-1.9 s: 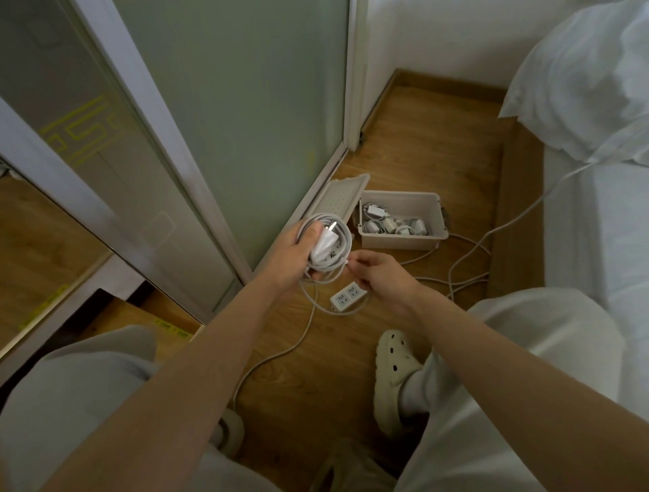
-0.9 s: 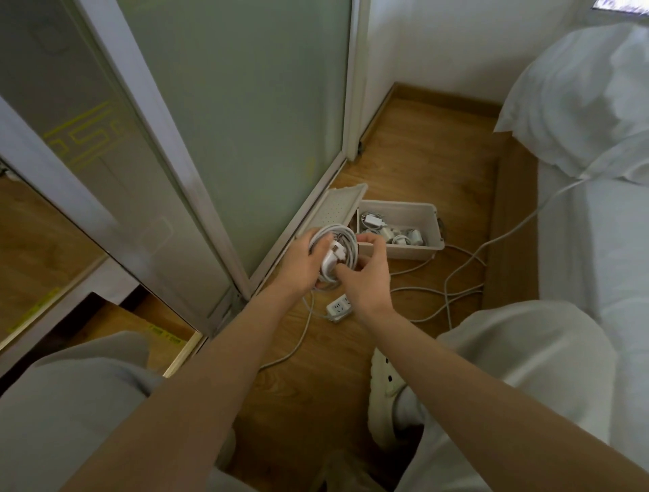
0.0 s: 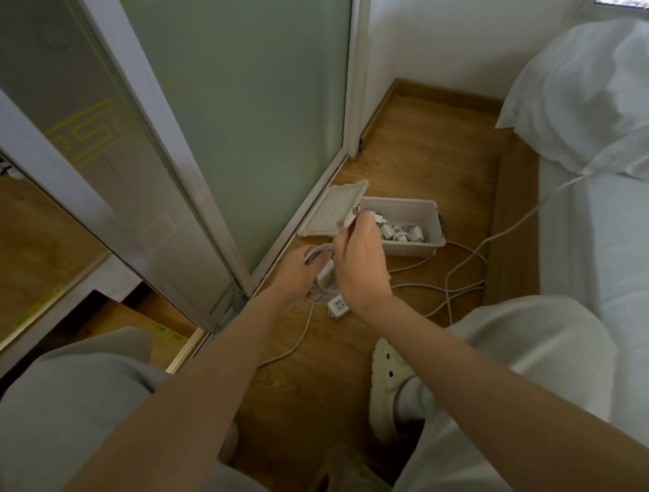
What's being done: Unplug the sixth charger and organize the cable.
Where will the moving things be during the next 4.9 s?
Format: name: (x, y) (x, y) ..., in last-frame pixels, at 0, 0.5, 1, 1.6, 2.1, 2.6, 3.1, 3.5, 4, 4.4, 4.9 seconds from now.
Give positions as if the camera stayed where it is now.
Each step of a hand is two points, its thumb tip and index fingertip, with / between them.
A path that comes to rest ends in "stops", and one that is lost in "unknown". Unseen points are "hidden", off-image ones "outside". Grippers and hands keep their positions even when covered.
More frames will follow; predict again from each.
white charger with coiled cable: (323, 272) (327, 262) (333, 260) (324, 267) (323, 269) (327, 276) (320, 279) (333, 282) (336, 277) (327, 279) (344, 276)
left hand: (325, 247)/(332, 253) (327, 241)/(338, 244) (334, 237)/(346, 246) (322, 246)/(330, 250) (326, 245)/(333, 247) (331, 253)/(339, 261) (317, 256)/(324, 259) (330, 260)/(336, 259) (338, 256)/(343, 246) (327, 256)/(340, 265) (341, 249)/(353, 263)
right hand: (342, 224)/(339, 224) (376, 261)/(372, 261) (356, 273)/(343, 281) (336, 260)/(345, 260) (324, 282)/(313, 275) (325, 289)/(326, 289) (351, 235)/(344, 235) (385, 256)/(371, 253) (361, 283)/(351, 283) (351, 287)/(343, 288) (356, 282)/(350, 274)

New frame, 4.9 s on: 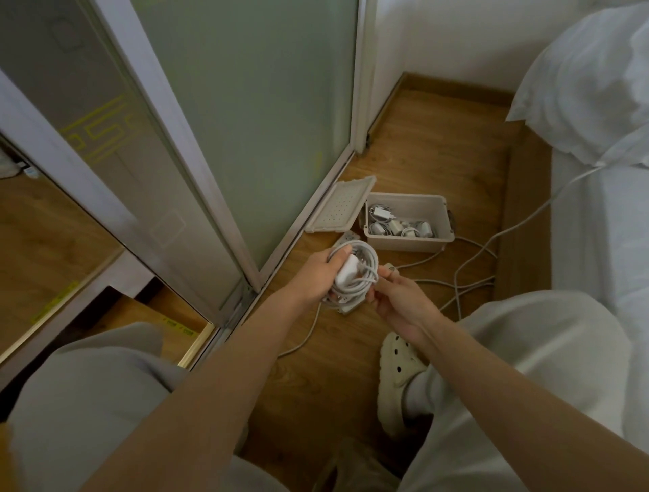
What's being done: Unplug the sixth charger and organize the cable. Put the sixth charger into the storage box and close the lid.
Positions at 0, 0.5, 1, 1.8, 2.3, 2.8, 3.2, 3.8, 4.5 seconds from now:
white charger with coiled cable: (351, 270) (353, 275) (338, 269) (332, 262) (343, 279) (355, 273) (350, 248) (381, 190) (385, 225)
left hand: (348, 243)/(360, 257) (350, 252)/(349, 264) (337, 245)/(338, 252) (322, 240)/(330, 243) (334, 260)/(344, 263) (355, 260)/(360, 264) (346, 236)/(346, 237) (385, 187)/(369, 193) (356, 223)/(352, 213)
right hand: (363, 276)/(358, 269) (356, 281)/(376, 261) (340, 264)/(340, 265) (356, 237)/(351, 244) (368, 261)/(362, 263) (365, 248)/(360, 261) (356, 248)/(347, 265) (391, 186)/(391, 179) (394, 218)/(393, 222)

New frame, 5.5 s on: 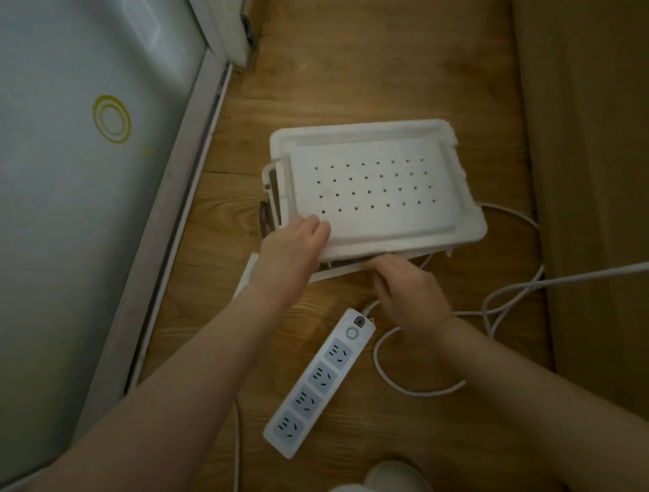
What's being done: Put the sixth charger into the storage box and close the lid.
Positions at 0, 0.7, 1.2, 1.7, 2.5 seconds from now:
white perforated box lid: (373, 188) (358, 192) (344, 210) (292, 223) (299, 226)
white plastic storage box: (369, 208) (361, 207) (347, 217) (294, 230) (297, 234)
left hand: (315, 261)/(321, 242) (329, 246)/(320, 240) (271, 262)/(236, 236) (214, 263)/(207, 257) (217, 289)/(197, 245)
right hand: (376, 278)/(363, 270) (452, 189)/(461, 160) (437, 212)/(440, 186) (390, 225)/(386, 189) (386, 240)/(387, 202)

